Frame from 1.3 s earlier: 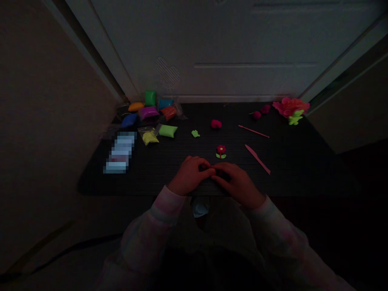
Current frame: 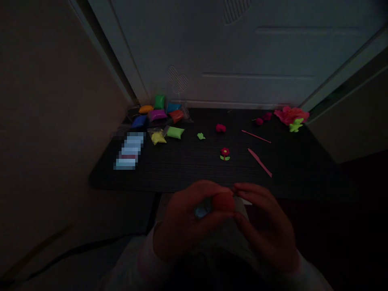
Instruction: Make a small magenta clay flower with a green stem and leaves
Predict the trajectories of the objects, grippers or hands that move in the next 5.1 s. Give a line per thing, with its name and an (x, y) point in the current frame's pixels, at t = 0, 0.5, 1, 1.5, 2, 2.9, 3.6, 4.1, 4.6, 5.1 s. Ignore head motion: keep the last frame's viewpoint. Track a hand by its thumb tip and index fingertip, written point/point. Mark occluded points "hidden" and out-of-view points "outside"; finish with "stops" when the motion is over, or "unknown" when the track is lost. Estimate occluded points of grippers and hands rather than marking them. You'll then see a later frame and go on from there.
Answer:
orange-red clay lump: (224, 202) (213, 198) (218, 199) (218, 201) (219, 197) (217, 199) (220, 202) stops
left hand: (228, 214)/(231, 193) (219, 203)/(221, 196) (222, 206)/(225, 191) (220, 206)/(223, 193) (223, 199)/(222, 189) (222, 200)/(225, 194) (225, 206)/(227, 197) (224, 213)/(227, 207) (226, 206)/(227, 196) (226, 207)/(226, 197)
right hand: (238, 216)/(239, 196) (229, 218)/(231, 193) (224, 214)/(220, 194) (222, 216)/(217, 198) (217, 204)/(215, 190) (216, 206)/(211, 193) (219, 211)/(216, 196) (219, 217)/(216, 201) (220, 208)/(221, 195) (220, 207)/(216, 195)

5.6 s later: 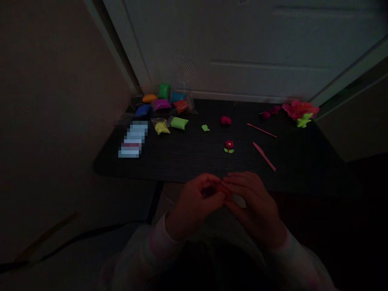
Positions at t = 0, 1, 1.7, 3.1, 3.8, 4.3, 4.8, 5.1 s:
left hand: (226, 195)/(225, 185) (226, 189)/(227, 180) (226, 188)/(228, 179) (219, 184)/(220, 177) (220, 192)/(220, 177) (219, 187)/(219, 182) (220, 186)/(220, 178) (222, 197)/(222, 180)
right hand: (224, 198)/(223, 188) (221, 192)/(223, 179) (220, 190)/(224, 179) (229, 189)/(223, 181) (231, 191)/(225, 183) (228, 194)/(220, 188) (228, 192)/(221, 185) (230, 194)/(224, 188)

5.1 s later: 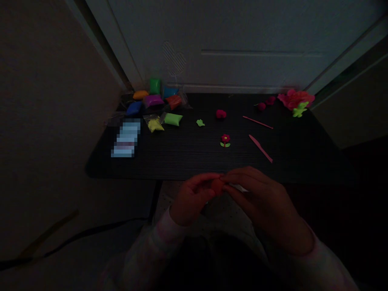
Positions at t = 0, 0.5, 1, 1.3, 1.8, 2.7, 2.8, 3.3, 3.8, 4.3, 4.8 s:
left hand: (219, 193)/(218, 176) (219, 198)/(216, 177) (216, 201)/(213, 177) (216, 198)/(215, 178) (216, 200)/(217, 180) (215, 191)/(218, 178) (217, 192)/(220, 179) (217, 190)/(221, 178) (217, 193)/(220, 178) (215, 188)/(222, 180) (218, 192)/(224, 185)
right hand: (227, 189)/(220, 183) (230, 191)/(225, 184) (222, 202)/(217, 193) (222, 203)/(218, 195) (223, 202)/(220, 197) (225, 203)/(219, 193) (226, 202)/(220, 196) (227, 200)/(219, 197) (227, 199)/(219, 196) (226, 200)/(220, 196) (224, 203)/(221, 194)

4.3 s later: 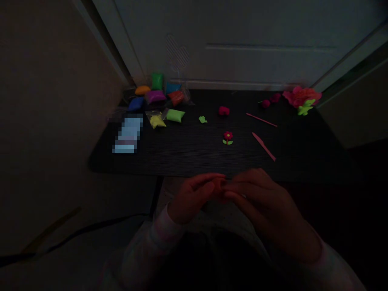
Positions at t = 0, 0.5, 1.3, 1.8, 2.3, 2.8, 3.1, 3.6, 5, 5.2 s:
orange-red clay lump: (218, 187) (218, 188) (220, 199) (219, 198) (213, 160) (210, 151) (210, 150) (211, 151) (211, 151) (212, 154)
left hand: (216, 184)/(223, 177) (220, 188)/(225, 182) (220, 194)/(227, 195) (218, 193)/(225, 196) (218, 167)/(215, 154) (215, 158)/(213, 145) (215, 156)/(213, 145) (214, 157)/(211, 147) (214, 158)/(213, 146) (214, 159)/(215, 149)
right hand: (228, 197)/(222, 193) (225, 200)/(223, 190) (228, 211)/(224, 204) (228, 211)/(223, 203) (216, 170)/(215, 165) (212, 157)/(211, 156) (214, 155)/(212, 156) stops

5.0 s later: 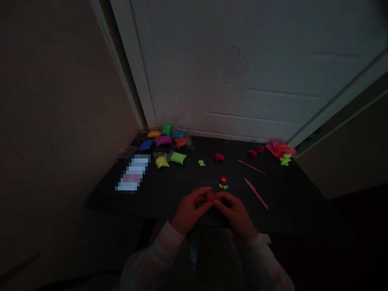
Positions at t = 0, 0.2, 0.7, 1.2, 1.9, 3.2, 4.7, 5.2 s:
left hand: (213, 205)/(213, 192) (213, 206)/(214, 195) (213, 204)/(213, 196) (215, 207)/(213, 195) (207, 196)/(206, 184) (210, 209)/(213, 206) (206, 206)/(209, 208) (207, 208)/(209, 209)
right hand: (213, 202)/(212, 201) (214, 202)/(212, 201) (214, 203)/(212, 202) (214, 202)/(212, 202) (216, 200)/(213, 200) (219, 204)/(214, 203) (211, 208)/(207, 209) (211, 208)/(208, 209)

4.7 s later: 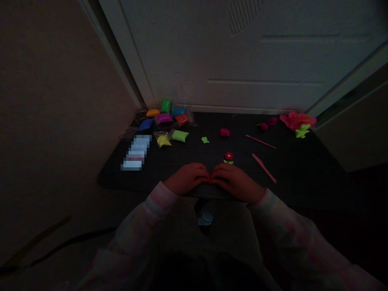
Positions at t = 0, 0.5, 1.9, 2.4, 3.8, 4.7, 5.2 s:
orange-red clay lump: (210, 178) (210, 178) (210, 178) (209, 178) (209, 176) (204, 170) (210, 165)
left hand: (208, 180)/(212, 182) (209, 182)/(212, 183) (208, 181)/(209, 178) (207, 183)/(208, 176) (207, 179)/(212, 171) (204, 176)/(206, 172) (209, 166)/(210, 166)
right hand: (213, 182)/(209, 183) (213, 181)/(210, 183) (215, 180)/(212, 181) (214, 181)/(212, 179) (213, 182)/(210, 175) (210, 172)/(209, 165) (212, 171)/(210, 163)

